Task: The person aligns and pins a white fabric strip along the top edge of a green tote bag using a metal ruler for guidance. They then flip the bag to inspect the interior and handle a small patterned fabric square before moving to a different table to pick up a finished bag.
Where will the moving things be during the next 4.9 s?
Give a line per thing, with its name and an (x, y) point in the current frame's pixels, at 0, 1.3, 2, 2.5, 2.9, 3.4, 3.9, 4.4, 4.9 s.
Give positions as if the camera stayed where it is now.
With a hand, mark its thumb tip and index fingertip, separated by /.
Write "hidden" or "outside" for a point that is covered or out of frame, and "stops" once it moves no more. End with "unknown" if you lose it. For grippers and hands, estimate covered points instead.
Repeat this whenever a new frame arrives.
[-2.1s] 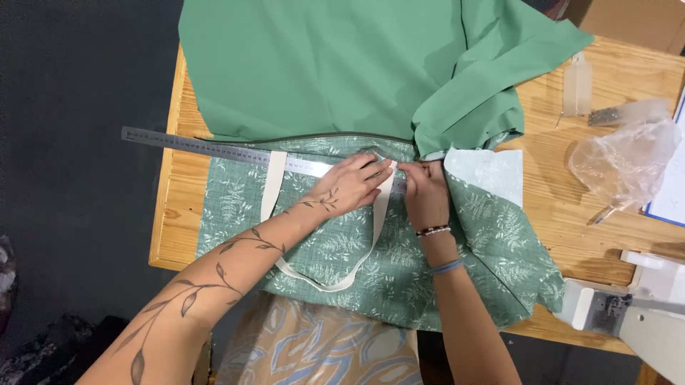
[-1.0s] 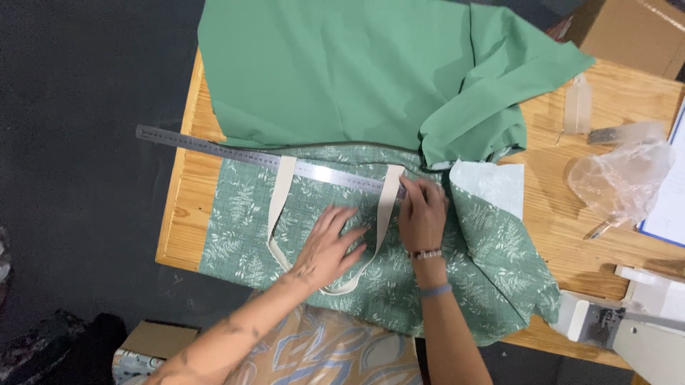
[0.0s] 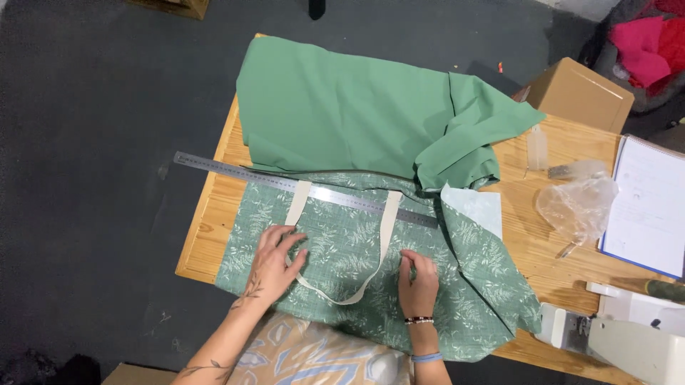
long metal ruler: (307, 190) (293, 200) (191, 303) (460, 155) (513, 162) (484, 175) (483, 87) stops
green leaf-print tote bag with lining and straps: (369, 192) (369, 192) (369, 192) (369, 192) (374, 202) (299, 194) (316, 199) (378, 190) (358, 187)
left hand: (305, 250)/(305, 235) (271, 206)/(277, 184) (204, 291)/(186, 308) (386, 224)/(376, 199) (364, 192)/(369, 183) (243, 187)/(245, 173) (334, 153)/(328, 153) (527, 120)/(507, 115) (368, 199)/(364, 199)
right hand: (406, 259)/(401, 253) (403, 248)/(408, 229) (353, 320)/(366, 301) (509, 279)/(525, 277) (524, 266)/(539, 271) (501, 273)/(513, 276) (428, 262)/(453, 234) (509, 286)/(511, 285) (459, 204)/(463, 198)

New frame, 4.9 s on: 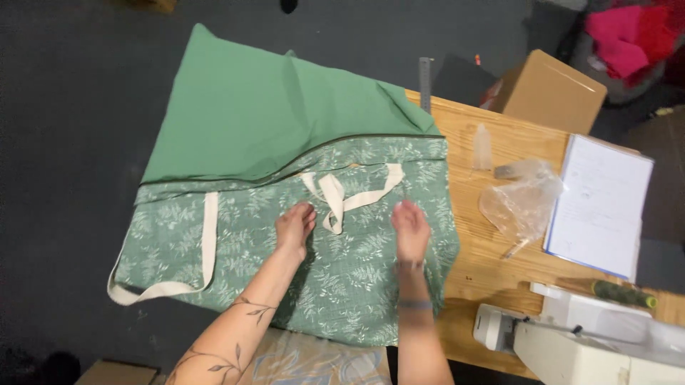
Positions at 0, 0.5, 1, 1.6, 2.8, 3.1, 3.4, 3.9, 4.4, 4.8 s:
green leaf-print tote bag with lining and straps: (300, 192) (295, 196) (297, 194) (294, 199) (293, 195) (293, 195) (295, 184) (303, 180) (282, 161) (287, 242)
left hand: (309, 205)/(307, 204) (316, 185)/(319, 185) (295, 205)/(297, 196) (281, 192)/(287, 181) (294, 245)/(297, 233) (219, 178)/(222, 170) (160, 123)/(158, 119) (181, 86)/(180, 90) outside (138, 277)/(145, 261)
right hand: (397, 208)/(404, 202) (407, 184)/(398, 190) (440, 218)/(423, 211) (467, 200)/(465, 194) (423, 221)/(428, 211) (421, 156)/(422, 149) (387, 97)/(393, 89) (380, 71)/(380, 68) (424, 104)/(430, 98) (515, 279)/(502, 272)

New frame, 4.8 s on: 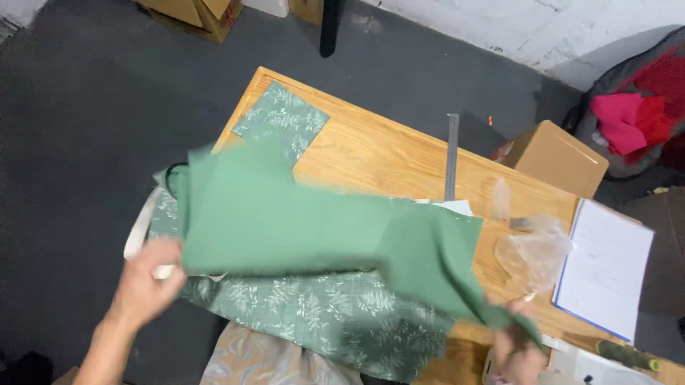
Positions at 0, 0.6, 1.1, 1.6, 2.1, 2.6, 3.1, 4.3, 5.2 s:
green leaf-print tote bag with lining and straps: (316, 257) (323, 274) (312, 274) (318, 267) (321, 274) (291, 378) (298, 305) (302, 272) (308, 278)
left hand: (180, 269)/(188, 254) (237, 263)/(231, 251) (206, 311)/(195, 303) (269, 198)/(267, 181) (269, 195)/(269, 193) (134, 270)/(141, 265) (238, 208)/(237, 204) (420, 267)/(419, 260) (427, 267)/(424, 265)
right hand: (529, 320)/(516, 312) (432, 318)/(439, 336) (443, 302)/(449, 294) (450, 216)/(443, 207) (469, 235)/(469, 234) outside (444, 316)/(447, 310) (450, 274)/(449, 273) (453, 271)/(458, 269)

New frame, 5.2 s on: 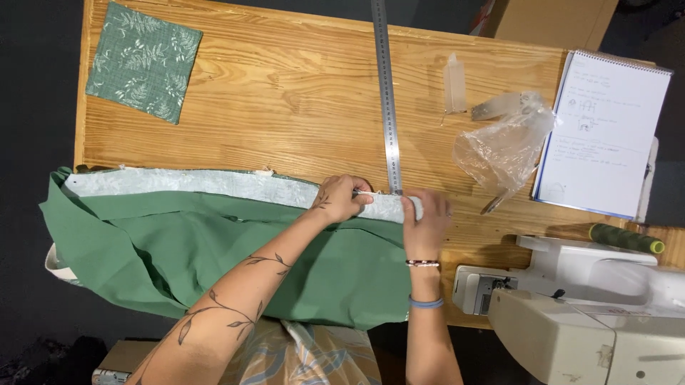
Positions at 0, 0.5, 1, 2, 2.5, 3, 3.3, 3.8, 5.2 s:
right hand: (402, 197)/(408, 193) (377, 203)/(383, 200) (378, 210)/(380, 211) (380, 203)/(383, 205) (406, 197)/(402, 198) (386, 202)/(389, 202) (385, 203)/(386, 202) (385, 200)/(384, 198) (417, 201)/(431, 192)

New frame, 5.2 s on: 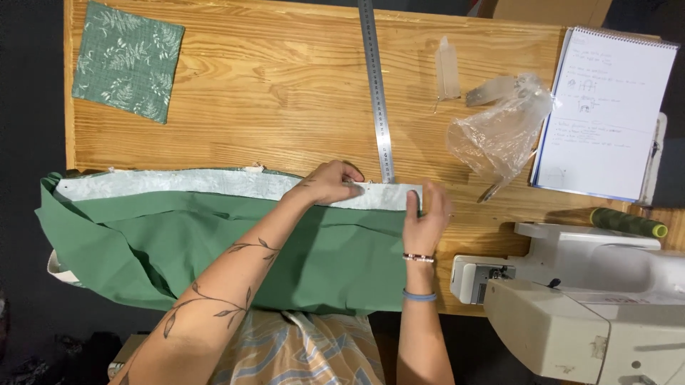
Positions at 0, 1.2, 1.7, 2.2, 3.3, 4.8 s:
green leaf-print tote bag with lining and straps: (236, 237) (227, 242) (225, 242) (216, 266) (230, 240) (225, 242)
left hand: (361, 193)/(362, 181) (239, 191)/(237, 174) (173, 192)/(172, 172) (111, 217)/(123, 212) (254, 195)/(257, 177) (251, 187)/(253, 183)
right hand: (410, 193)/(425, 182) (355, 197)/(353, 182) (357, 191)/(360, 189) (346, 231)/(351, 229) (360, 182)/(369, 177) (262, 191)/(265, 191)

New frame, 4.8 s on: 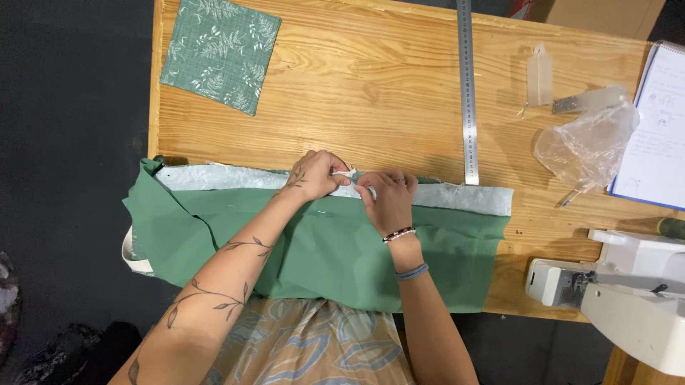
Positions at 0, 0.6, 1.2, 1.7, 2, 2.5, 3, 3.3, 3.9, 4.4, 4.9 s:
left hand: (347, 183)/(346, 178) (347, 186)/(349, 181) (344, 183)/(342, 173) (345, 187)/(343, 173) (345, 187)/(343, 175) (342, 185)/(343, 176) (340, 186)/(341, 176) (337, 184)/(340, 177) (330, 185)/(340, 175) (262, 187)/(263, 170) (246, 183)/(245, 171)
right hand: (357, 186)/(360, 186) (353, 182)/(356, 184) (371, 186)/(369, 187) (360, 186)/(362, 188) (356, 186)/(359, 189) (352, 189)/(356, 191) (351, 184)/(355, 186) (354, 184)/(357, 185) (350, 185)/(349, 182) (441, 193)/(446, 167) (466, 205)/(467, 201)

